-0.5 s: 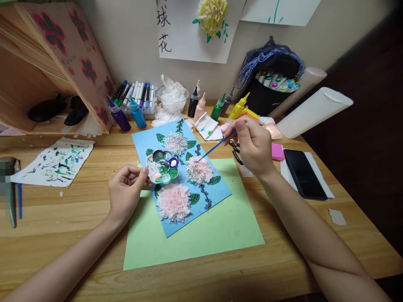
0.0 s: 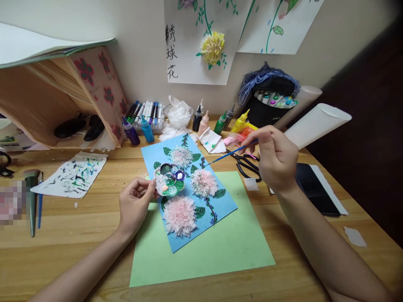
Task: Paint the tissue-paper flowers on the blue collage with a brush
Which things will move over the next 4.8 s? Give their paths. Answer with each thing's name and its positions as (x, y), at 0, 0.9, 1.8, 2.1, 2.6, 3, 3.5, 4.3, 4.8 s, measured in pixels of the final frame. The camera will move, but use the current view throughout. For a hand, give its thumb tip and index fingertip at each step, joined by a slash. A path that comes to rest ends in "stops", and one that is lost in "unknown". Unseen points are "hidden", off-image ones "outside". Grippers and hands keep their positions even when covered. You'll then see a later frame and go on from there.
small flower-shaped paint palette: (169, 180) (206, 131) (181, 150) (174, 153) stops
thin blue paintbrush: (232, 153) (268, 133) (243, 168) (239, 168) (238, 173) (238, 175) (241, 168) (232, 174) (225, 175)
left hand: (158, 181)/(154, 186) (196, 124)/(189, 131) (170, 147)/(165, 151) (162, 153)/(159, 157) stops
right hand: (261, 133)/(243, 144) (316, 129)/(280, 135) (262, 163)/(256, 163) (255, 166)/(250, 165) (260, 172)/(254, 171) (259, 176)/(252, 175) (263, 174)/(255, 170) (253, 173)/(241, 175) (241, 176)/(231, 176)

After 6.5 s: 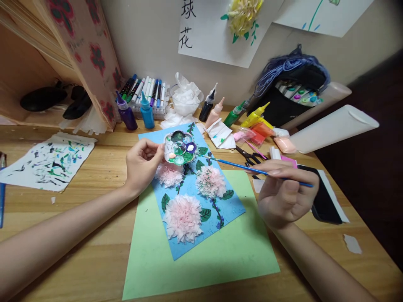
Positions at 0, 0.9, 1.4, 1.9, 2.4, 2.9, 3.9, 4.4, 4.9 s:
thin blue paintbrush: (257, 171) (250, 172) (244, 170) (245, 170) (246, 170) (245, 174) (248, 181) (243, 176) hidden
right hand: (287, 180)/(270, 174) (285, 173)/(266, 175) (272, 170)/(256, 171) (271, 169)/(255, 171) (271, 170)/(255, 171) (267, 175)/(253, 176) (263, 184)/(250, 184) (265, 187)/(251, 179) unknown

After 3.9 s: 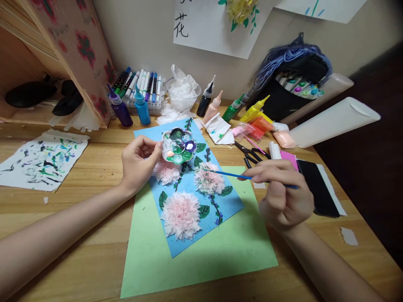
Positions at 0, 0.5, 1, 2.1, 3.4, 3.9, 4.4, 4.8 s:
thin blue paintbrush: (247, 177) (242, 172) hidden (236, 171) (239, 168) (244, 174) (249, 181) (237, 183)

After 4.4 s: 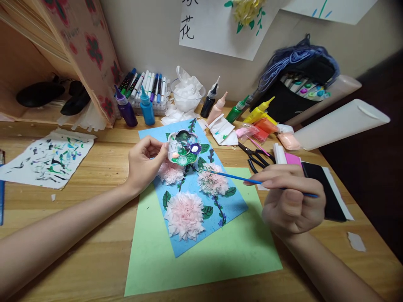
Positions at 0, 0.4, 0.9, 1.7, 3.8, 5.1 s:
thin blue paintbrush: (255, 182) (242, 184) (239, 181) (240, 184) (245, 199) (234, 190)
right hand: (285, 190)/(259, 184) (264, 189)/(247, 188) (258, 186)/(245, 184) (257, 187)/(244, 186) (259, 208)/(244, 202) (250, 197)/(237, 193)

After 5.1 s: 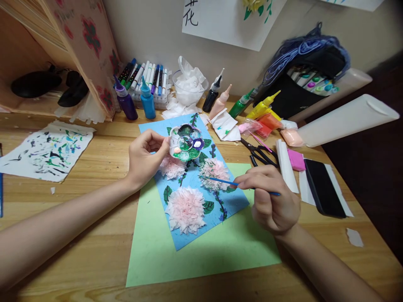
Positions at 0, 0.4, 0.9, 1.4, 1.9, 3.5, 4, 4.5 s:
thin blue paintbrush: (238, 185) (239, 186) (242, 185) (240, 185) (244, 185) (256, 183) (254, 194) (241, 191)
right hand: (255, 192)/(240, 188) (256, 194)/(241, 190) (258, 193)/(242, 189) (255, 191)/(240, 188) (261, 194)/(245, 188) (278, 197)/(252, 184) (277, 204)/(256, 198) (256, 197)/(241, 196)

